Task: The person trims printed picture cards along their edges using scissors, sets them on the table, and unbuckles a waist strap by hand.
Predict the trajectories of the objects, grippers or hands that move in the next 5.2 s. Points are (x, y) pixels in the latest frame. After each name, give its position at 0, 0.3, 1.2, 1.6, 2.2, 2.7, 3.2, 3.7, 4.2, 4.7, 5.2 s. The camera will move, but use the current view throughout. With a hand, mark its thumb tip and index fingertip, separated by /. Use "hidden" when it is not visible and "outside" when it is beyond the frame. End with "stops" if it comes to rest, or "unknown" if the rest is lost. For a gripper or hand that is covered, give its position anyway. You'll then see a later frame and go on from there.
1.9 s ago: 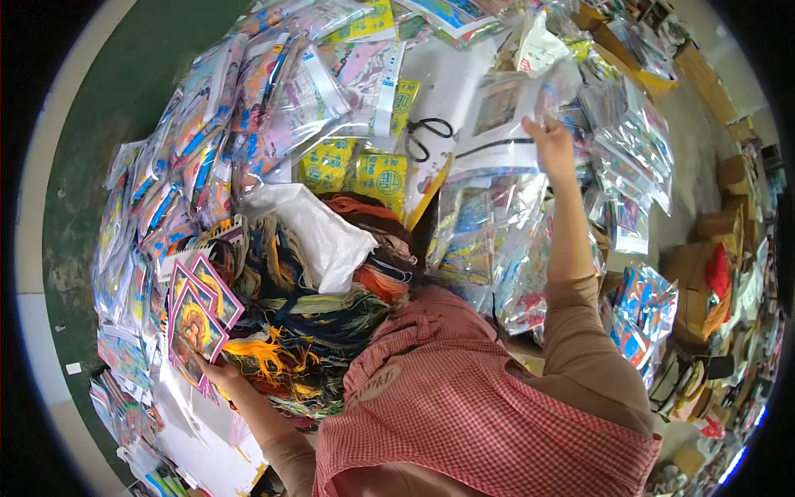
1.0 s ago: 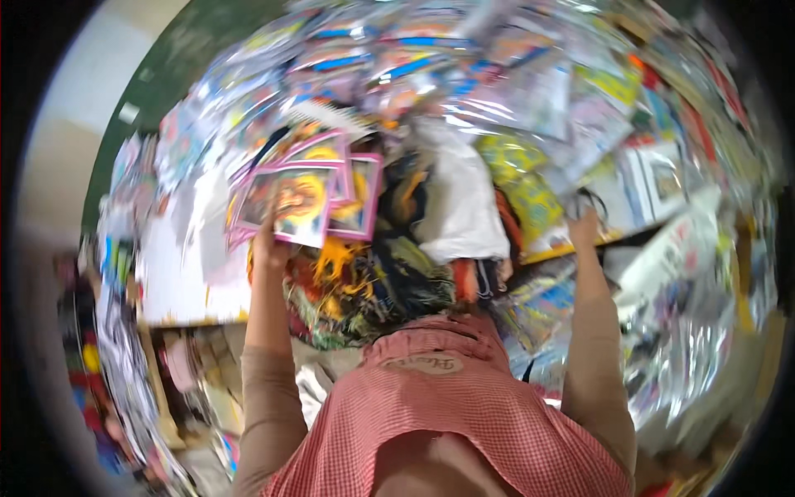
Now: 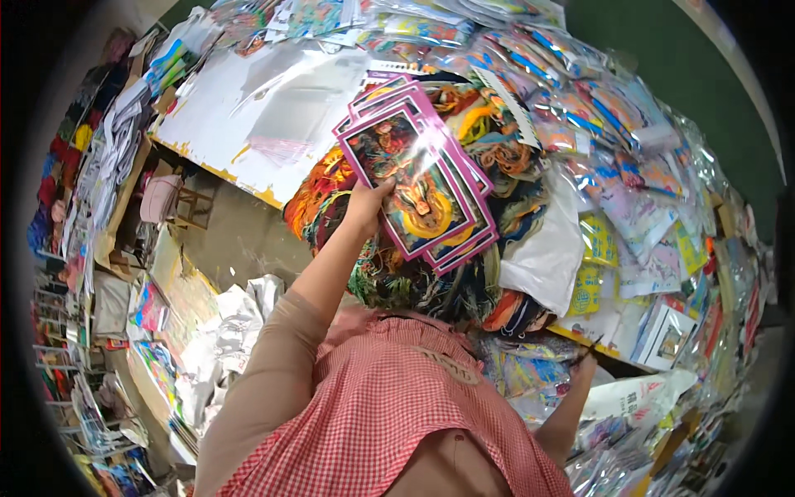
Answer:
black-handled scissors: (588, 352) (541, 355) (184, 180) (205, 135) (177, 107) (173, 96) (167, 93) (159, 104) (157, 111) stops
purple-bordered picture card: (406, 178) (359, 192) (224, 163) (253, 166) (232, 130) (219, 106) (237, 91) (219, 73) (218, 82) (221, 85) (232, 94)
stack of purple-bordered picture cards: (453, 199) (396, 148) (231, 134) (270, 167) (253, 170) stops
left hand: (393, 180)/(389, 171) (345, 194)/(343, 183) (215, 166)/(219, 162) (240, 164)/(244, 171) (222, 124)/(226, 126) (210, 88)/(213, 82) (231, 99)/(240, 98) (210, 78)/(215, 75) (208, 81)/(214, 78) (211, 82)/(217, 79) (219, 84)/(223, 79)
right hand: (588, 344)/(584, 349) (557, 343)/(558, 344) (261, 212)/(275, 209) (261, 178)/(269, 176) (232, 142)/(245, 135) (236, 119)/(243, 119) (224, 127)/(233, 125) (197, 152)/(207, 158) (196, 155)/(206, 163) stops

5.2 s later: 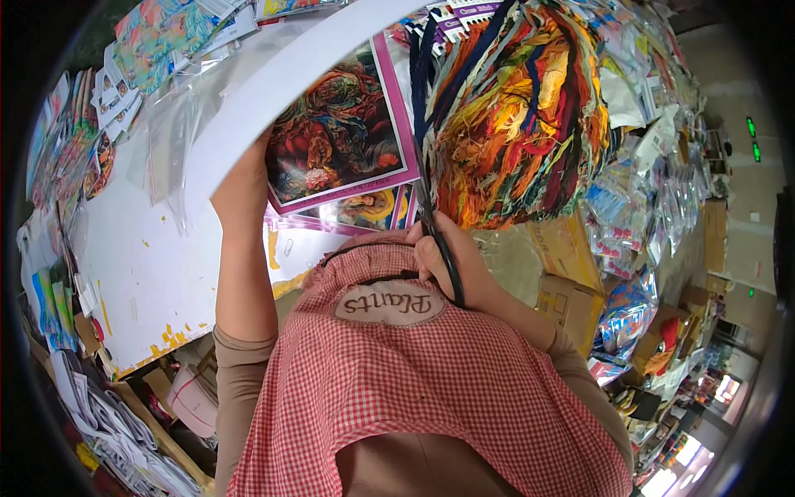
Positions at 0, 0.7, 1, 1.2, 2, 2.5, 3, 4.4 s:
purple-bordered picture card: (325, 106) (347, 134) (342, 123) (324, 120) (295, 95) (297, 101) (306, 112) (316, 126)
left hand: (263, 113)/(254, 104) (260, 131)/(256, 110) (267, 131)/(262, 112) (244, 125)/(240, 116) (226, 102)/(254, 119) (230, 112)/(258, 131) (239, 124)/(263, 134) (243, 132)/(269, 151)
right hand: (417, 239)/(415, 238) (414, 242)/(417, 243) (412, 238)/(418, 241) (410, 241)/(416, 246) (405, 248)/(412, 254) (404, 250)/(409, 251) (402, 252)/(406, 248) (409, 244)/(413, 245)

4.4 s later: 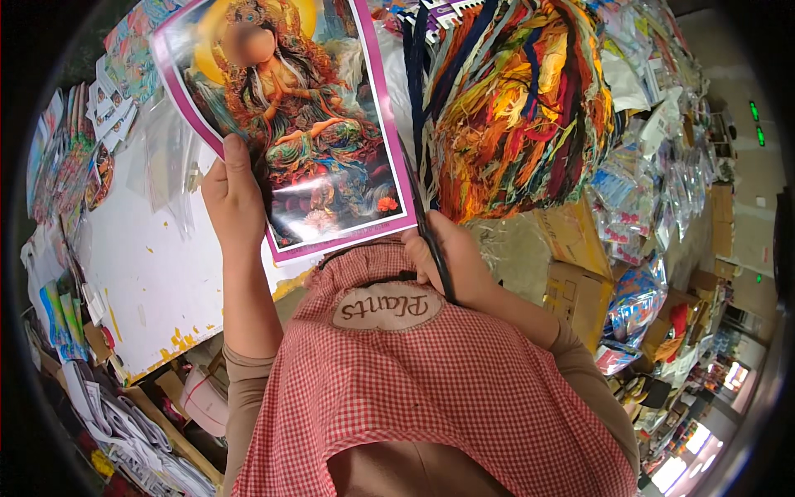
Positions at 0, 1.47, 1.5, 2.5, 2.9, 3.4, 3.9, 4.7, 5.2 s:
black-handled scissors: (422, 220) (437, 220) (437, 220) (440, 214) (440, 214) (463, 165) (460, 160) (464, 174) (445, 205)
purple-bordered picture card: (304, 124) (341, 151) (341, 151) (353, 174) (359, 180) (341, 158) (325, 145) (299, 136) (281, 138)
left hand: (229, 137)/(258, 152) (271, 153)/(294, 184) (271, 153)/(293, 184) (290, 164)/(307, 194) (299, 167)/(308, 207) (276, 155)/(288, 197) (265, 149)/(281, 149) (238, 112)/(232, 106) (210, 115)/(204, 108)
right hand: (408, 240)/(412, 241) (405, 242)/(412, 201) (404, 242)/(412, 202) (419, 214)/(419, 210) (419, 211)/(416, 201) (465, 173)/(430, 184) (421, 196)/(421, 185) (441, 201)/(434, 184) (444, 219)/(427, 205)

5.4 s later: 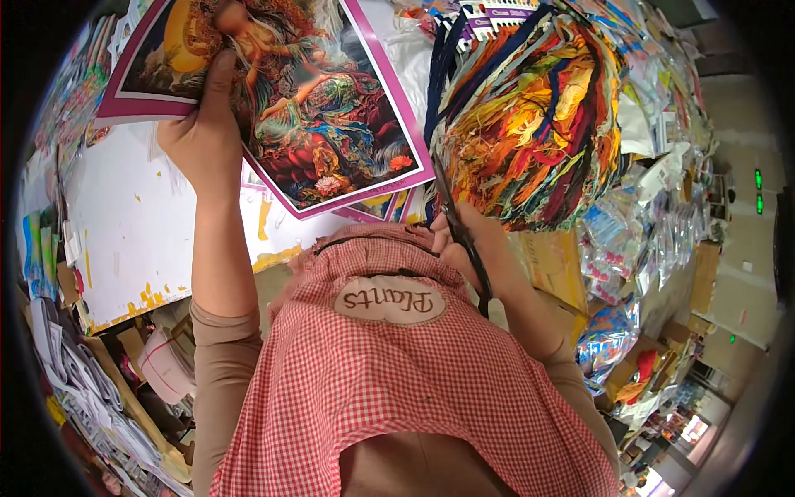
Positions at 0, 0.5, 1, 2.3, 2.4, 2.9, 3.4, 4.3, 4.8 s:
purple-bordered picture card: (292, 93) (299, 85) (305, 83) (310, 91) (305, 86) (306, 88) (308, 90) (311, 92) (315, 99)
left hand: (227, 59)/(221, 51) (233, 53)/(224, 42) (241, 38)/(228, 28) (250, 43)/(240, 36) stops
right hand: (436, 244)/(441, 225) (440, 247)/(443, 236) (439, 236)/(444, 227) (427, 248)/(436, 237) (423, 254)/(437, 239) (427, 255)/(433, 240) (424, 257)/(433, 244) (420, 257)/(432, 242) (425, 250)/(435, 241)

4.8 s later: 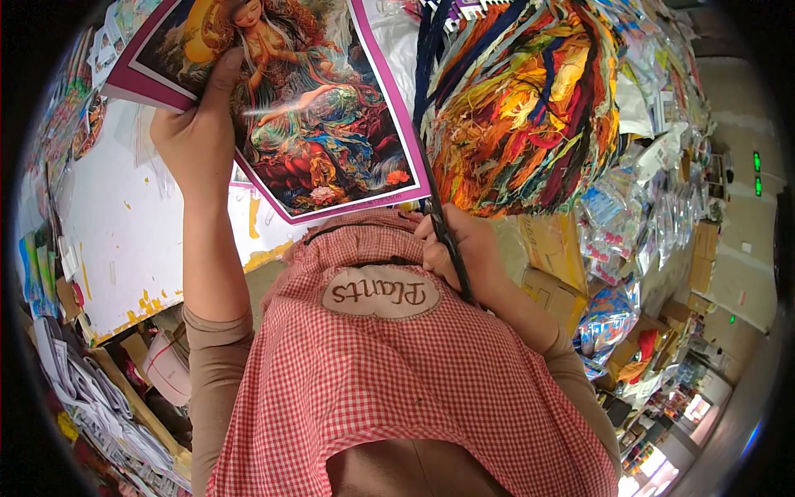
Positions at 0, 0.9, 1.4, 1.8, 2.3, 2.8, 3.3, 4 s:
black-handled scissors: (440, 222) (439, 221) (441, 220) (441, 214) (441, 215) (445, 207) (441, 207) (483, 158)
purple-bordered picture card: (288, 94) (296, 107) (299, 107) (301, 108) (290, 107) (324, 116) (326, 111) (322, 88)
right hand: (416, 246)/(427, 234) (410, 245)/(423, 228) (410, 239)/(423, 221) (426, 232)/(423, 223) (429, 247)/(432, 238) (431, 218)/(418, 207) (422, 213)/(414, 207) (482, 172)/(441, 168)

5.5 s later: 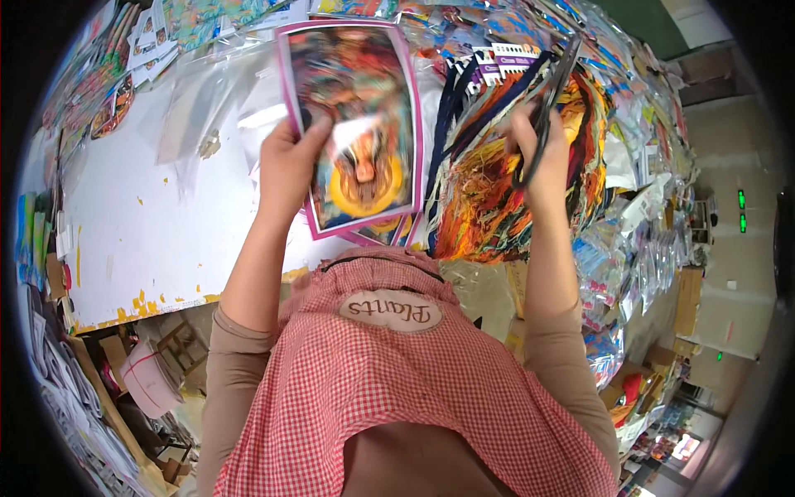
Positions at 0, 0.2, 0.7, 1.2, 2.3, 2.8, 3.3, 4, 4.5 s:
black-handled scissors: (547, 106) (460, 185) (454, 195) (469, 216) (467, 222) (464, 243) stops
purple-bordered picture card: (354, 128) (347, 118) (375, 175) (385, 182) (363, 116) (364, 114) hidden hidden (365, 113)
left hand: (330, 124)/(329, 123) (308, 116)/(313, 112) (339, 140)/(335, 143) (350, 133)/(340, 124) (338, 115)/(334, 115) (333, 101)/(330, 97) unknown
right hand: (505, 116)/(508, 114) (452, 178)/(439, 187) (428, 211)/(439, 197) (443, 224)/(454, 210) (462, 234)/(448, 225) (457, 261)/(454, 261) (456, 258)/(452, 258) (459, 254)/(450, 252) (449, 258)/(453, 265)

